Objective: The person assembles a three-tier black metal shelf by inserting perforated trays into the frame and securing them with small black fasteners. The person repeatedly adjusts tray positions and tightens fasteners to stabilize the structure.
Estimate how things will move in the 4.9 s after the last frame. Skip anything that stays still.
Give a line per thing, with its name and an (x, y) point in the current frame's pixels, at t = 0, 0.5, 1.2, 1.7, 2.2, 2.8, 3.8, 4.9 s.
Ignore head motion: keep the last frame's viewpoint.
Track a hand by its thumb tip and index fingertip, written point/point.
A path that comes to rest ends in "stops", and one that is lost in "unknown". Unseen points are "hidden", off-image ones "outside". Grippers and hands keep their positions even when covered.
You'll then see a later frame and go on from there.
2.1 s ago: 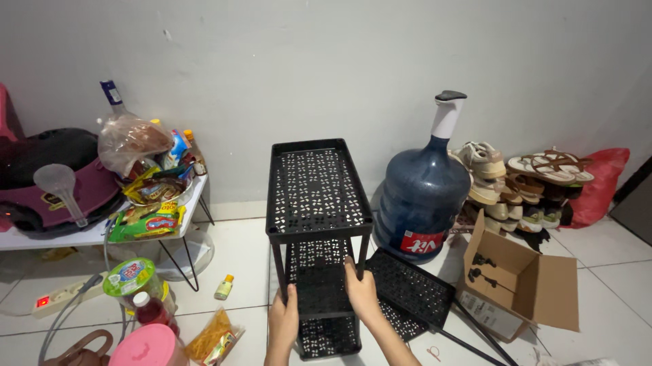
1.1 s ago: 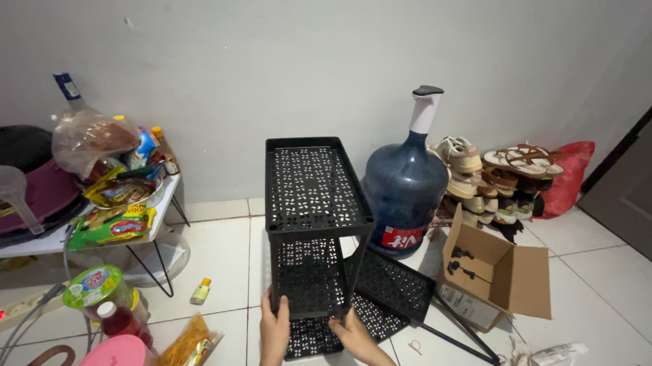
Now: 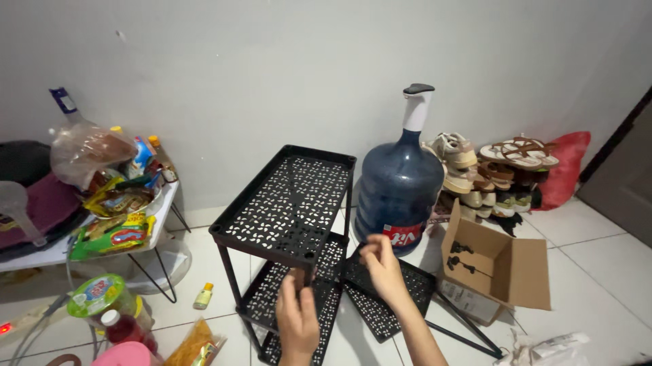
black three-tier shelf rack: (293, 254) (286, 251) (279, 253) (282, 258) (284, 263) (284, 265) (277, 264) (301, 265)
left hand: (301, 288)/(298, 274) (255, 288)/(262, 277) (346, 245)/(354, 210) (349, 243)/(363, 216) (353, 242)/(351, 234) (353, 241)/(351, 236) (364, 243)/(359, 243) (249, 284)/(256, 291)
right hand: (367, 255)/(369, 243) (380, 200)/(377, 188) (358, 239)/(345, 237) (366, 243)/(350, 255) (372, 227)/(360, 257) (375, 219)/(359, 249) (367, 261)/(344, 277) (366, 241)/(366, 263)

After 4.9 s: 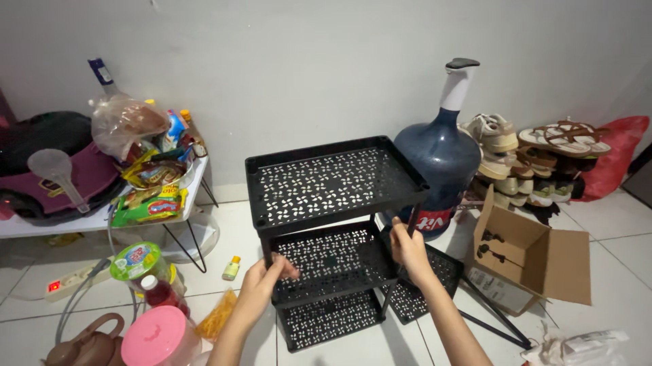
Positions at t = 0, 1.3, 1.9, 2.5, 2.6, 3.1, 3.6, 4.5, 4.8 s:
right hand: (397, 220)/(397, 242) (197, 212)/(221, 143) (346, 87)/(379, 34) (383, 121)/(412, 85) (378, 140)/(406, 108) (369, 154)/(398, 120) (361, 154)/(388, 117) (211, 137)/(229, 65) (167, 184)/(191, 116)

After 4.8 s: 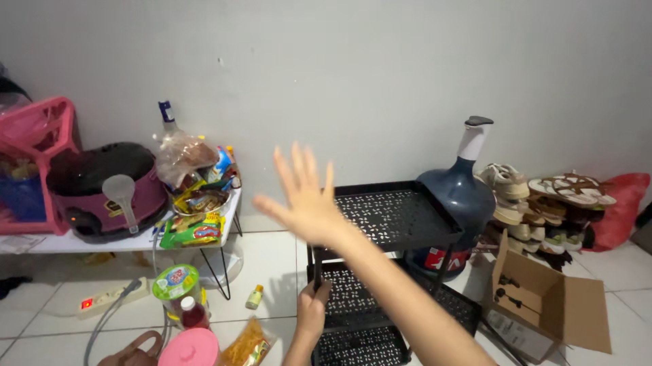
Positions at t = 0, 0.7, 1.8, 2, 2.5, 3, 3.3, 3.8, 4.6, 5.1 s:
black three-tier shelf rack: (372, 272) (374, 277) (365, 270) (359, 273) (362, 275) (350, 274) (345, 275) (353, 265) (333, 269) (332, 267)
left hand: (328, 284)/(331, 292) (327, 283)/(331, 290) (312, 274)/(289, 263) (325, 297)/(293, 280) (330, 314)/(317, 304) (293, 257)/(298, 258) (287, 228)/(290, 213) (337, 249)/(327, 253) (242, 288)/(235, 286) (291, 317)/(281, 316)
right hand: (261, 208)/(282, 156) (267, 231)/(290, 180) (425, 296)/(424, 293) (410, 316)/(404, 306) (422, 304)/(424, 304) (367, 356)/(368, 359) outside (466, 342)/(476, 335) (390, 299)/(388, 295) (393, 306)/(395, 299)

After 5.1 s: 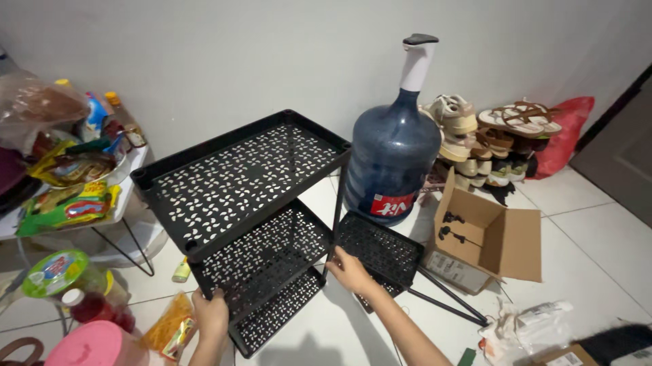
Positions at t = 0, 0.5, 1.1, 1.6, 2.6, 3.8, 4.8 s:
black three-tier shelf rack: (255, 232) (249, 236) (279, 226) (212, 215) (331, 218) (302, 234) (302, 232)
black support rod: (445, 306) (445, 306) (455, 317) (447, 305) (421, 264) (349, 259) (345, 260)
left hand: (218, 291)/(208, 289) (224, 295)/(214, 292) (301, 297)/(289, 296) (372, 276)/(361, 263) (364, 225)/(367, 197) (321, 232)/(320, 218) (306, 233)/(317, 211)
right hand: (329, 263)/(332, 255) (367, 261)/(369, 253) (426, 308)/(423, 300) (383, 280)/(386, 272) (405, 233)/(407, 252) (332, 236)/(337, 263) (391, 200)/(394, 166)

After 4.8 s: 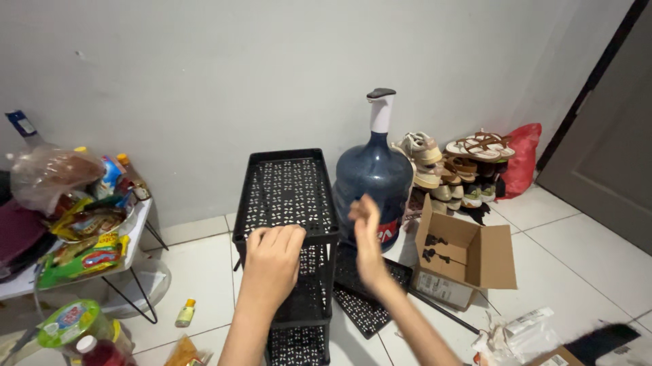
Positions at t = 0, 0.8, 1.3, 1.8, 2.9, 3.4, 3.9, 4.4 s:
black support rod: (331, 274) (331, 274) (328, 280) (329, 279) (324, 282) (333, 282) (320, 287) (320, 279)
left hand: (293, 251)/(301, 232) (246, 256)/(240, 228) (252, 260)/(225, 242) (301, 315)/(299, 312) (303, 313)/(294, 308) (297, 308)/(291, 303) (295, 327)/(274, 336) (308, 257)/(318, 233)
right hand: (358, 219)/(360, 194) (274, 171)/(289, 120) (315, 263)/(325, 281) (317, 265)/(325, 287) (307, 277)/(320, 294) (324, 264)/(321, 290) (311, 268)/(314, 293) (312, 267)/(308, 276)

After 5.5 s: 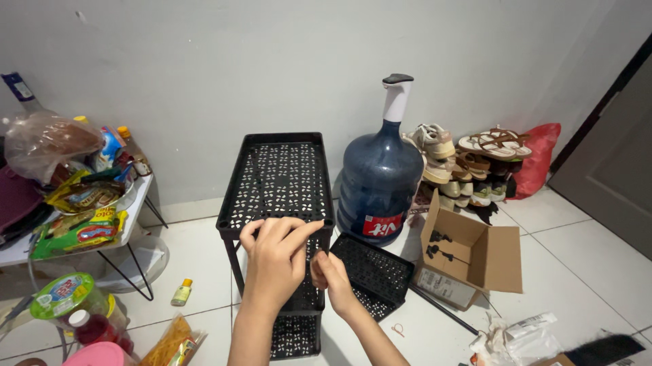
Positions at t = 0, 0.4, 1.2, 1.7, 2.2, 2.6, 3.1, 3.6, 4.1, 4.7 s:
black support rod: (324, 266) (323, 265) (311, 268) (311, 268) (311, 268) (320, 268) (320, 273) (310, 269) stops
left hand: (304, 240)/(318, 224) (303, 234)/(312, 222) (256, 224)/(247, 208) (227, 212)/(235, 214) (225, 211)/(236, 216) (226, 211)/(230, 201) (222, 214)/(228, 202) (222, 215)/(230, 221) (225, 214)/(230, 212) (224, 214)/(220, 194)
right hand: (323, 252)/(321, 271) (336, 247)/(325, 249) (264, 185)/(277, 139) (263, 190)/(278, 143) (337, 182)/(335, 149) (300, 270)/(316, 288) (314, 262)/(312, 288) (350, 245)/(325, 250) (327, 134)/(320, 191) (359, 100)/(338, 153)

